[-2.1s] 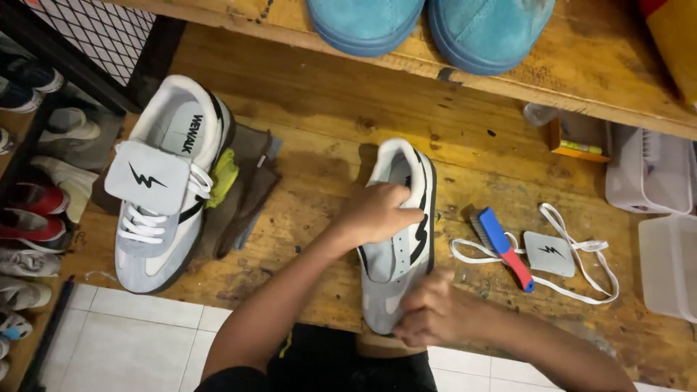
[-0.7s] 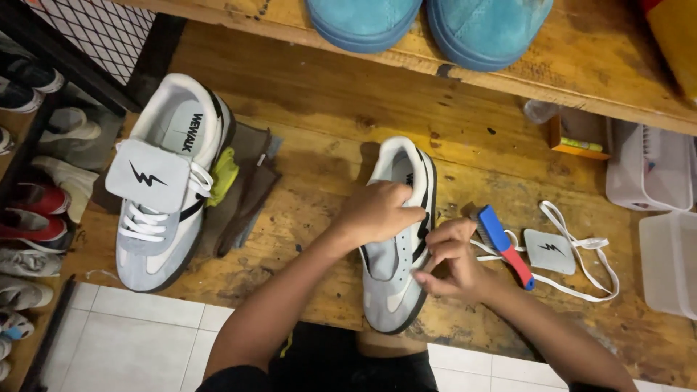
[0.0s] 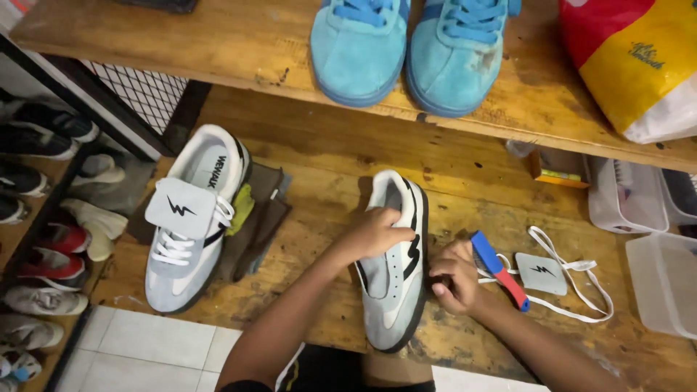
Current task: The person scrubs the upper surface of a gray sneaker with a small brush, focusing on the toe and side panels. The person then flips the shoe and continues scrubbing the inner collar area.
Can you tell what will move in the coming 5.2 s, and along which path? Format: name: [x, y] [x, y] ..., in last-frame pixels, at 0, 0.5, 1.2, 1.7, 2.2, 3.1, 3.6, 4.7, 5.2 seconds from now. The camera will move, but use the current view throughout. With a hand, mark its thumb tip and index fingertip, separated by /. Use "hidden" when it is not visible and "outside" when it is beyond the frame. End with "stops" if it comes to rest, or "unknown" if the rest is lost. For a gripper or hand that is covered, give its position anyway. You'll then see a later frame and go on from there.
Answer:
left hand: [423, 241]/[382, 237] [416, 233]/[382, 234] [410, 234]/[380, 234] [411, 230]/[378, 230] [414, 232]/[378, 231] [412, 213]/[384, 239] [409, 238]/[391, 235] [410, 251]/[401, 244] [405, 263]/[404, 243]
right hand: [435, 290]/[430, 272] [429, 348]/[407, 303] [446, 331]/[414, 281] [438, 351]/[406, 302] [441, 367]/[406, 307] [435, 281]/[428, 270] [429, 296]/[424, 284] unknown

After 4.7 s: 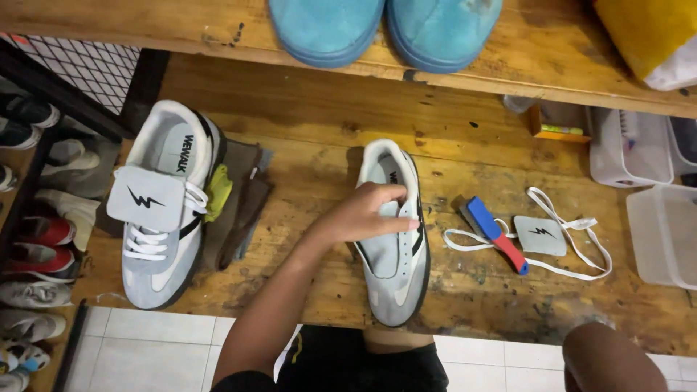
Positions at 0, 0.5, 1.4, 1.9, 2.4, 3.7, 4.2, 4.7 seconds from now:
gray and white sneaker without laces: [392, 233] [394, 237] [392, 248] [387, 259] [389, 261] [399, 263] stops
left hand: [408, 228]/[399, 221] [403, 241]/[401, 220] [396, 242]/[400, 238] [408, 241]/[406, 252] [420, 250]/[404, 260] [421, 245]/[443, 243] [426, 249]/[420, 259] [428, 248]/[435, 251]

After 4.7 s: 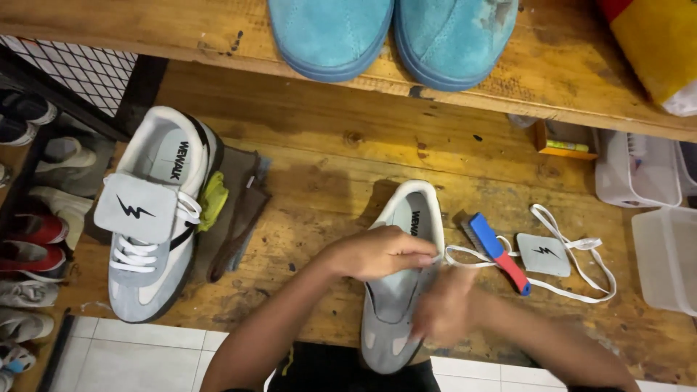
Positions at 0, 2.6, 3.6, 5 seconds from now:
right hand: [428, 330]/[414, 335] [435, 295]/[437, 294] [424, 323]/[410, 311] [432, 301]/[437, 299]

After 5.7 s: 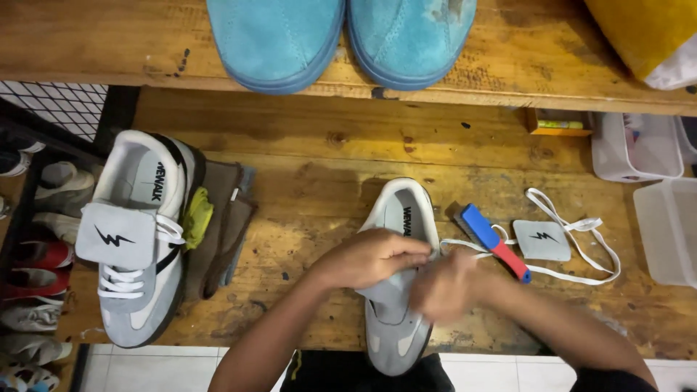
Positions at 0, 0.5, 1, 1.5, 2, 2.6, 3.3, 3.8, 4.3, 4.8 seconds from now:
gray and white sneaker without laces: [399, 277] [380, 274] [382, 276] [382, 277] [381, 277] [383, 278] [383, 278] [383, 275] [382, 277] [390, 278]
left hand: [420, 258]/[436, 261] [402, 261]/[401, 271] [407, 268]/[402, 268] [410, 267]/[415, 262] [415, 265]/[429, 246] [421, 269]/[436, 248] [421, 273]/[436, 246] [414, 268]/[422, 258] [423, 269]/[428, 245] [421, 261]/[423, 244]
right hand: [429, 290]/[430, 279] [433, 248]/[426, 245] [439, 243]/[429, 243] [450, 245]/[431, 240] [449, 282]/[434, 267] [427, 313]/[419, 296] [440, 295]/[438, 283] [432, 269]/[436, 274] [430, 289]/[423, 294] [426, 289]/[420, 277]

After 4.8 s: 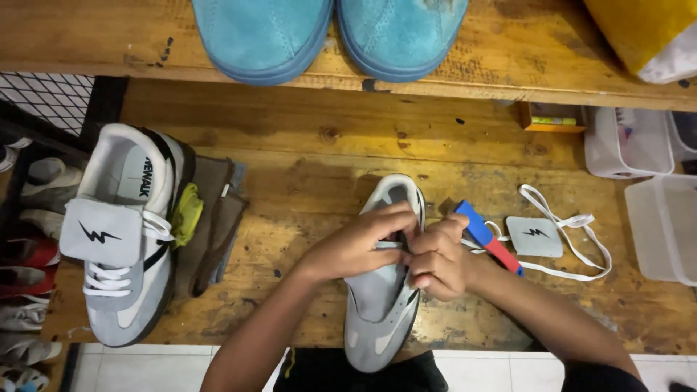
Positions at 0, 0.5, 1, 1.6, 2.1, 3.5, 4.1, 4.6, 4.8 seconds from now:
right hand: [420, 284]/[415, 272] [429, 280]/[418, 277] [429, 258]/[423, 249] [425, 273]/[415, 264] [420, 286]/[413, 282] [433, 274]/[424, 265] [430, 266]/[422, 258] [421, 259]/[412, 254] [424, 289]/[415, 280]

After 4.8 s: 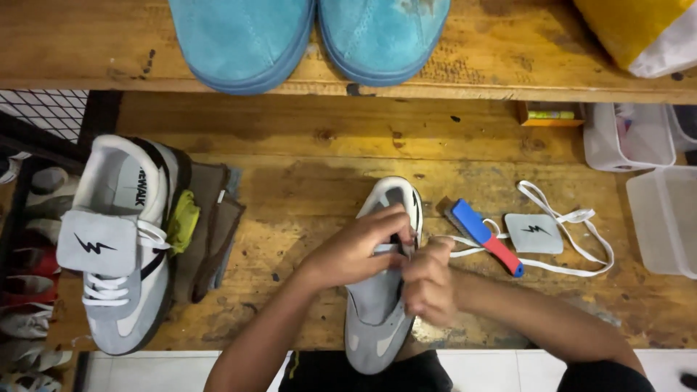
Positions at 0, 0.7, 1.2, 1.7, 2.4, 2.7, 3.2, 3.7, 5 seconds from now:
right hand: [422, 295]/[413, 285] [418, 292]/[411, 279] [429, 278]/[424, 268] [422, 297]/[413, 271] [409, 313]/[413, 285] [406, 327]/[411, 297] [429, 287]/[417, 254] [395, 333]/[400, 315] [417, 289]/[423, 272]

